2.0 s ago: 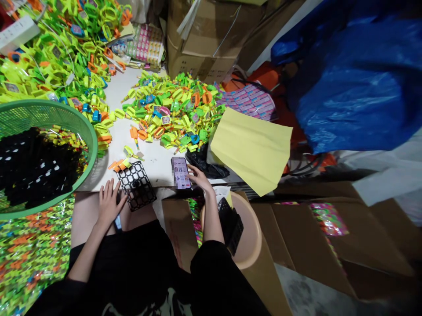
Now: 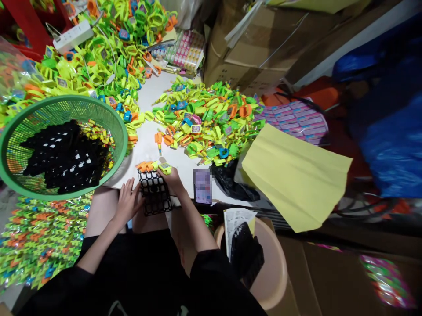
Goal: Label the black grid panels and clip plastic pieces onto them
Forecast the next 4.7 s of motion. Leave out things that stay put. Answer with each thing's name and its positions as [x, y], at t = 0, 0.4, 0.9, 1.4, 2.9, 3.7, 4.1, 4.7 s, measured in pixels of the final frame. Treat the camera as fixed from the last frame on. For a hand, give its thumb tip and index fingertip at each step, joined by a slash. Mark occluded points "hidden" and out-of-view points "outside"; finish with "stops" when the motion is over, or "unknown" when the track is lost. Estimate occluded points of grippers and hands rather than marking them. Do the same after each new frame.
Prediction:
black grid panel: [154, 191] [155, 187] [150, 180] [147, 181] [146, 180] [146, 181] [147, 182] [148, 186]
yellow plastic piece: [164, 168] [159, 164] [151, 157] [149, 157] [146, 157] [144, 158] [146, 158] [145, 161]
orange plastic piece: [158, 138] [158, 138] [158, 138] [160, 143] [155, 158] stops
left hand: [142, 197]/[139, 183] [165, 195]/[167, 182] [161, 186]/[161, 174] [159, 187]/[159, 175] stops
right hand: [157, 168]/[157, 169] [154, 168]/[154, 167] [157, 155]/[163, 149] [163, 153]/[163, 152] [154, 159]/[150, 156] [189, 129]/[198, 121] [183, 141]/[186, 138] [154, 124]/[153, 122]

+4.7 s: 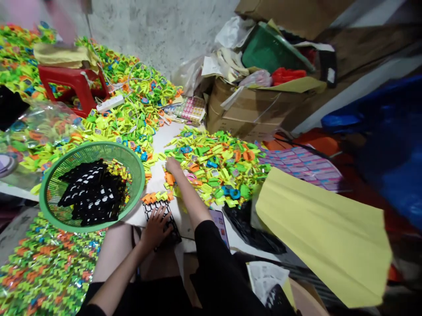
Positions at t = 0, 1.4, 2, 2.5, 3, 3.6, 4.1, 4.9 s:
black grid panel: [162, 223] [165, 217] [161, 216] [165, 214] stops
left hand: [172, 227]/[172, 213] [151, 219]/[147, 208] [150, 207]/[149, 202] stops
right hand: [169, 163]/[168, 160] [149, 209]/[147, 208] [160, 214]/[158, 207] [219, 243]/[222, 231] [225, 244]/[227, 233] [232, 244]/[226, 231] [221, 246]/[218, 233] [211, 224]/[228, 217]

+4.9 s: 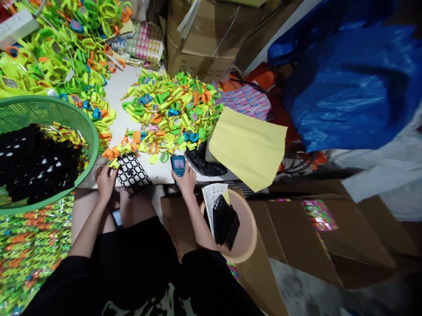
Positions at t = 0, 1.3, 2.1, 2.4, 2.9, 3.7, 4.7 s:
green plastic piece: [164, 157] [164, 157] [131, 167] [125, 164] [120, 165] [122, 165] [123, 162]
right hand: [173, 170]/[186, 161] [165, 165]/[161, 160] [120, 169]/[120, 167] [119, 169]/[118, 169] [125, 167]/[122, 166] [125, 166]/[126, 165] [159, 157]/[161, 154]

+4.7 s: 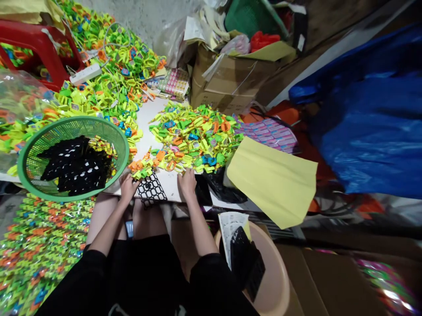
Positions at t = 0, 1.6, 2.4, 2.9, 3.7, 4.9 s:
orange plastic piece: hidden hidden [180, 158] [163, 173] hidden [161, 178]
right hand: [179, 174]/[180, 171] [151, 175]/[149, 173] [173, 161]/[173, 161] [156, 174]/[156, 172] unknown

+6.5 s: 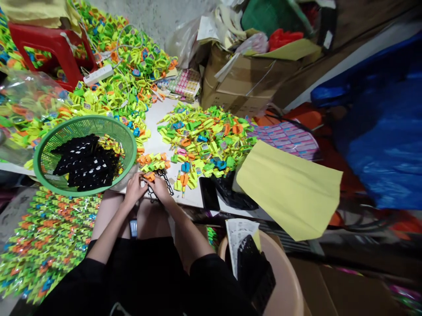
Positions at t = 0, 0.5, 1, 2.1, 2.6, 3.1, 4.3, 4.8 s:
orange plastic piece: [184, 179] [184, 179] [184, 179] [164, 179] [162, 180] [155, 178] [151, 180] [151, 180]
yellow plastic piece: [178, 185] [178, 185] [178, 185] [178, 185] [178, 185] [178, 185] [166, 179] [161, 181]

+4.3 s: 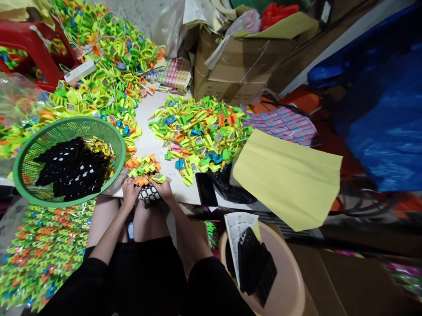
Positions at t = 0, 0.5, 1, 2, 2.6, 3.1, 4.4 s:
yellow plastic piece: [159, 179] [154, 181] [151, 179] [148, 178] [150, 178] hidden hidden
blue plastic piece: [180, 164] [180, 164] [180, 164] [180, 164] [170, 163] [163, 178] [156, 175]
right hand: [149, 179]/[148, 178] [148, 184]/[147, 180] [147, 183]/[146, 181] [183, 159]/[176, 154] [179, 164]/[177, 162] [151, 179]/[154, 178] [155, 178]/[153, 176]

